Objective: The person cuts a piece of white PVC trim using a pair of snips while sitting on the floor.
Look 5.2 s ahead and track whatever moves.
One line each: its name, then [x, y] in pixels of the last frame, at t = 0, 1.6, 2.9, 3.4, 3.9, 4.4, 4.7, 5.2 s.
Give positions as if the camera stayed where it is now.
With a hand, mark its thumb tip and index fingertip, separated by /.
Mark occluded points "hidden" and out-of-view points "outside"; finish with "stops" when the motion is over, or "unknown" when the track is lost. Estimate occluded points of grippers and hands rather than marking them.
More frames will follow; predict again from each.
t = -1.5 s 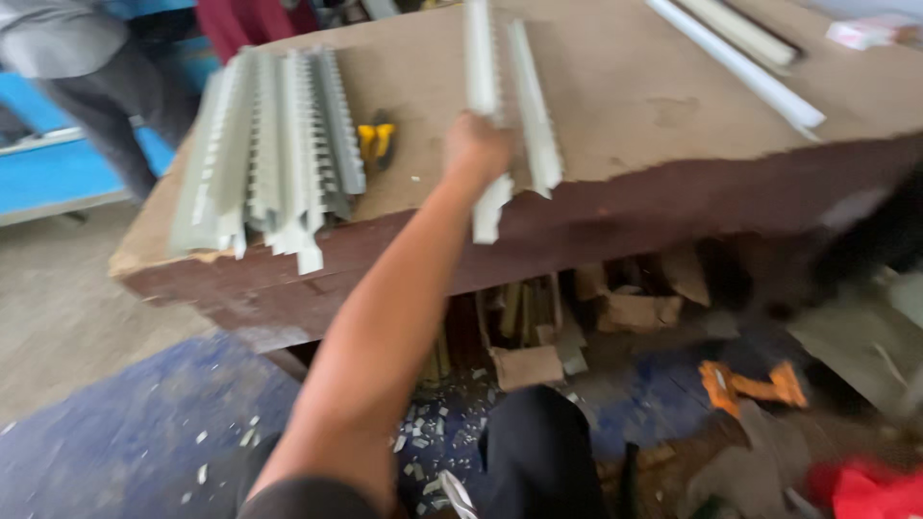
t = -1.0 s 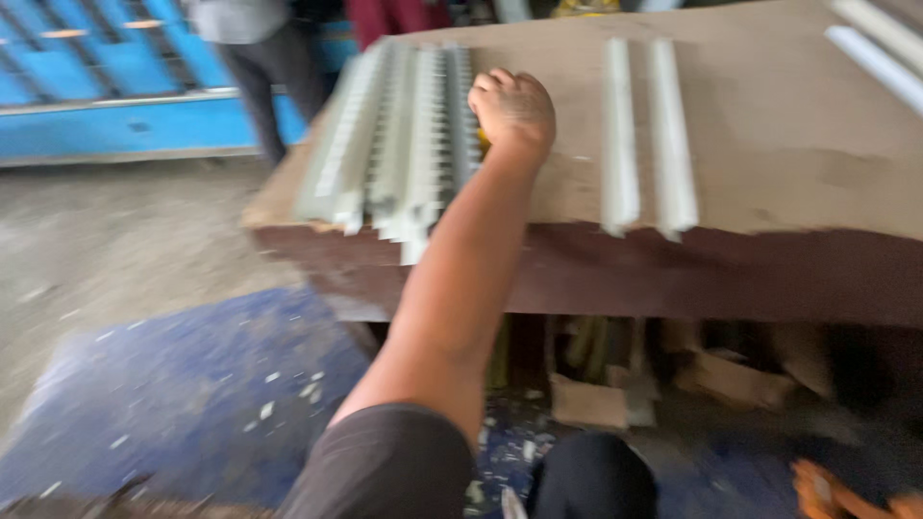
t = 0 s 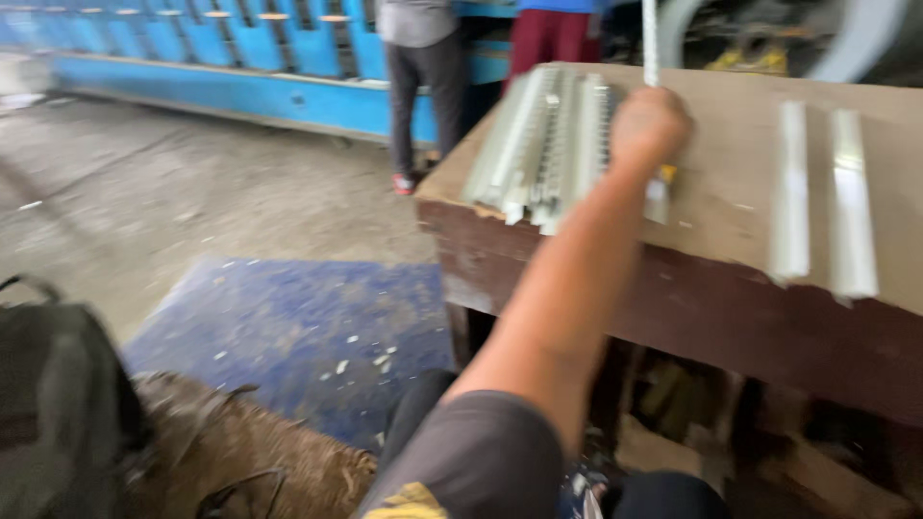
white notched trim strip: [653, 101] [585, 387] [531, 415] [530, 420] [532, 420] [539, 436] [556, 456] [544, 470]
snips with orange and blue handles: hidden [645, 453] outside outside outside outside outside outside
left hand: [676, 116]/[670, 118] [475, 402]/[481, 304] [484, 487]/[508, 469] [487, 485]/[506, 470] [491, 483]/[509, 472] [482, 492]/[511, 486] outside/[510, 515] outside
right hand: [667, 388]/[677, 339] outside/[591, 443] outside outside outside outside outside outside

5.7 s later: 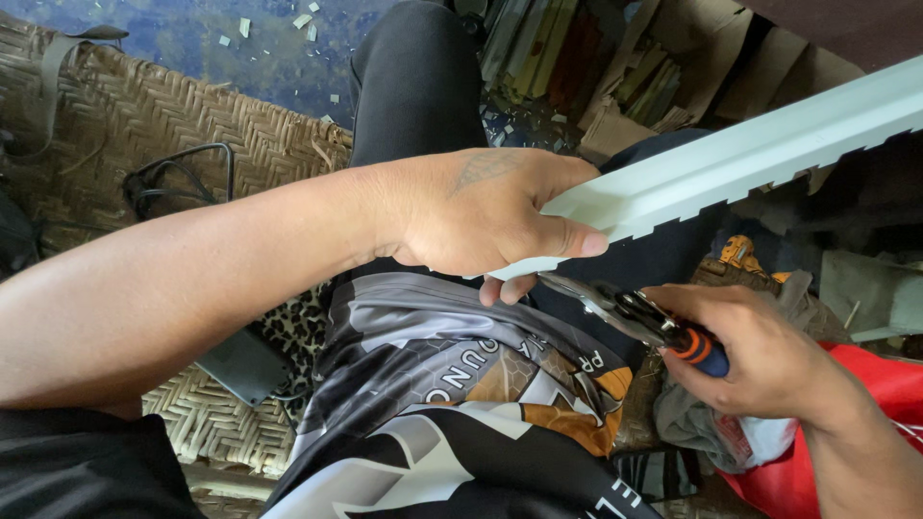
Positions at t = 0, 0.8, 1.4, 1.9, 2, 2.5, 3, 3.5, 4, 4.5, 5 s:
white notched trim strip: [721, 164] [706, 117] [692, 129] [692, 127] [701, 131] [742, 151] [731, 164] [730, 172] [741, 141] [750, 125] [756, 153]
snips with orange and blue handles: [642, 319] [586, 324] [578, 327] [591, 326] [601, 337] [628, 339] [644, 336] [644, 334] [648, 338] [639, 343] [645, 336]
left hand: [605, 242]/[603, 230] [609, 231]/[609, 218] [607, 228]/[612, 216] [607, 221]/[604, 219] [605, 221]/[609, 216] [589, 255]/[600, 244] [584, 259]/[586, 257] [583, 263]/[574, 263] [590, 226]/[609, 240] [604, 212]/[620, 235] [608, 245]/[617, 248]
right hand: [661, 355]/[637, 293] [564, 374]/[563, 329] [558, 369]/[551, 332] [571, 370]/[568, 345] [588, 374]/[587, 348] [639, 377]/[636, 320] [657, 376]/[650, 313] [659, 371]/[647, 313] [648, 380]/[638, 350] [636, 382]/[629, 352] [644, 374]/[636, 324]

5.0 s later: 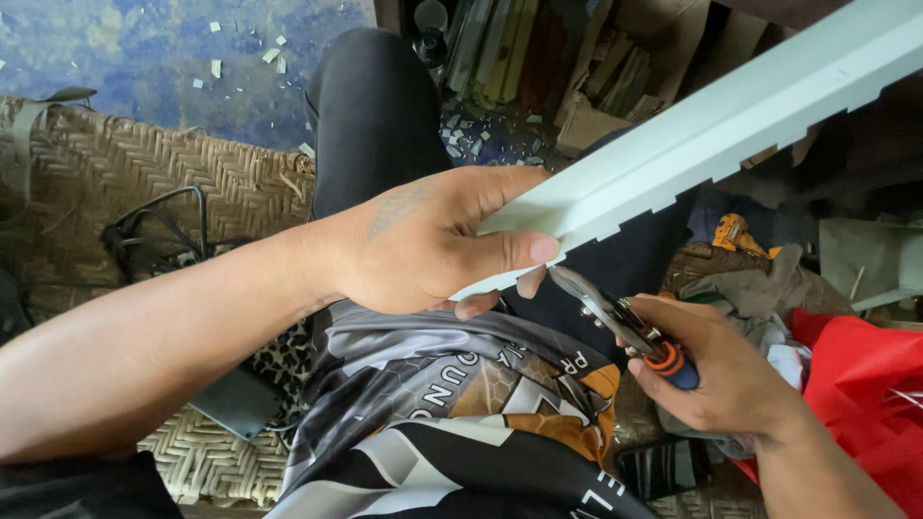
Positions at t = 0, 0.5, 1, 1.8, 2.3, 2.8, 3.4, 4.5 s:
white notched trim strip: [699, 137] [684, 139] [682, 144] [682, 149] [685, 155] [687, 157] [687, 151] [645, 113]
snips with orange and blue handles: [629, 326] [634, 318] [638, 319] [643, 320] [643, 322] [641, 322] [641, 321] [571, 310]
left hand: [561, 242]/[577, 243] [550, 242]/[553, 253] [550, 246]/[554, 254] [550, 247]/[555, 258] [554, 251]/[560, 260] [552, 258]/[556, 263] [541, 245]/[546, 261] [574, 229]/[555, 208]
right hand: [631, 364]/[619, 315] [648, 355]/[639, 296] [658, 354]/[641, 294] [661, 362]/[639, 297] [659, 362]/[641, 295] [655, 360]/[637, 295] [665, 359]/[647, 298] [554, 363]/[551, 309]

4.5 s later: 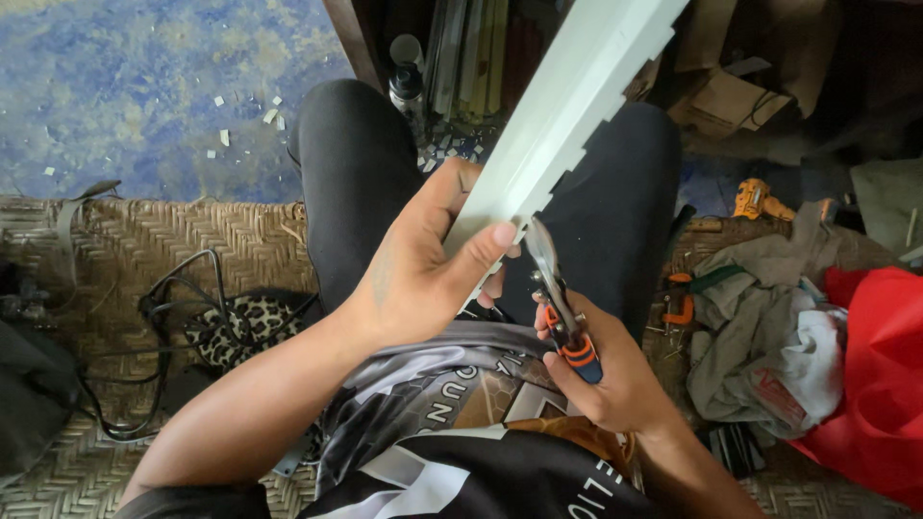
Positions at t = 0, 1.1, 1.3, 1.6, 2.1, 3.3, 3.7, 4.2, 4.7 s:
white notched trim strip: [558, 115] [518, 136] [517, 138] [515, 138] [544, 149] [568, 184] [591, 157] [565, 134] [549, 134]
snips with orange and blue handles: [558, 306] [551, 307] [551, 308] [549, 306] [580, 315] [616, 319] [630, 323] [584, 319] [559, 308]
left hand: [512, 230]/[501, 213] [502, 215]/[504, 201] [501, 214]/[503, 203] [501, 213]/[503, 202] [500, 221]/[501, 216] [493, 271]/[501, 250] [481, 245]/[502, 243] [486, 249]/[527, 193] [519, 225]/[515, 196]
right hand: [548, 360]/[539, 308] [543, 352]/[536, 321] [542, 350]/[536, 319] [540, 351]/[533, 325] [581, 361]/[569, 321] [639, 351]/[610, 295] [643, 363]/[620, 317] [571, 372]/[557, 322] [551, 364]/[534, 314]

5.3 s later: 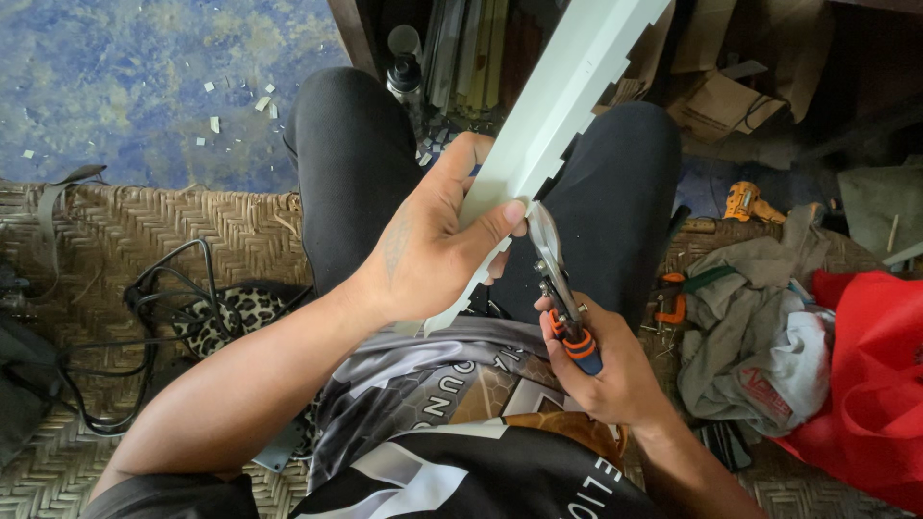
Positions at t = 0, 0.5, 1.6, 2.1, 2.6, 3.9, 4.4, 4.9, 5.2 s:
white notched trim strip: [548, 123] [555, 143] [567, 167] [570, 166] [577, 129] [535, 141] [535, 106] [503, 161] [518, 125]
snips with orange and blue handles: [560, 296] [588, 305] [611, 308] [609, 304] [632, 297] [565, 296] [564, 279] [578, 278] [588, 278]
left hand: [523, 207]/[519, 181] [513, 214]/[513, 190] [486, 261]/[489, 236] [485, 258]/[494, 226] [491, 220]/[517, 196] [526, 200]/[516, 160] [522, 188]/[509, 144] [491, 203]/[500, 161] [483, 202]/[489, 159]
right hand: [548, 341]/[540, 312] [591, 348]/[579, 314] [637, 340]/[611, 288] [639, 339]/[614, 291] [619, 353]/[598, 312] [553, 344]/[543, 314] [556, 328]/[551, 296] [463, 254]/[447, 216] [557, 293]/[541, 255]

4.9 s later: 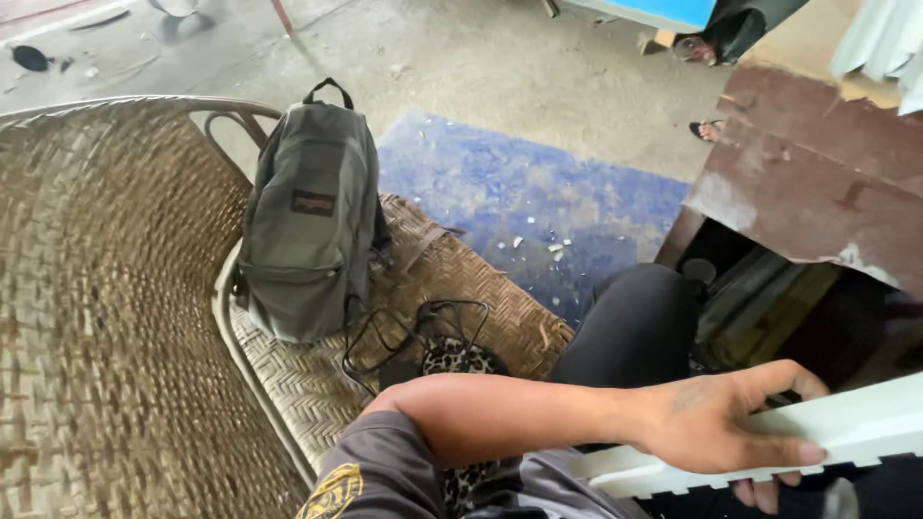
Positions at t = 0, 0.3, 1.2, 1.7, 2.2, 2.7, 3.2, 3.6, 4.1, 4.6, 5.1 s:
white notched trim strip: [836, 428] [883, 418] [909, 449] [899, 458] [883, 467] outside [920, 449] [898, 440] [879, 439] [882, 461] [876, 468]
left hand: [809, 450]/[820, 422] [805, 444]/[822, 417] [816, 454]/[822, 435] [805, 460]/[819, 439] [792, 463]/[809, 445] [801, 443]/[838, 458] [869, 479]/[861, 467] [864, 469]/[850, 460] [855, 458]/[837, 451] [813, 475]/[804, 464] [808, 475]/[797, 470]
right hand: [701, 454]/[705, 415] outside/[772, 518] outside outside outside outside outside outside outside outside outside

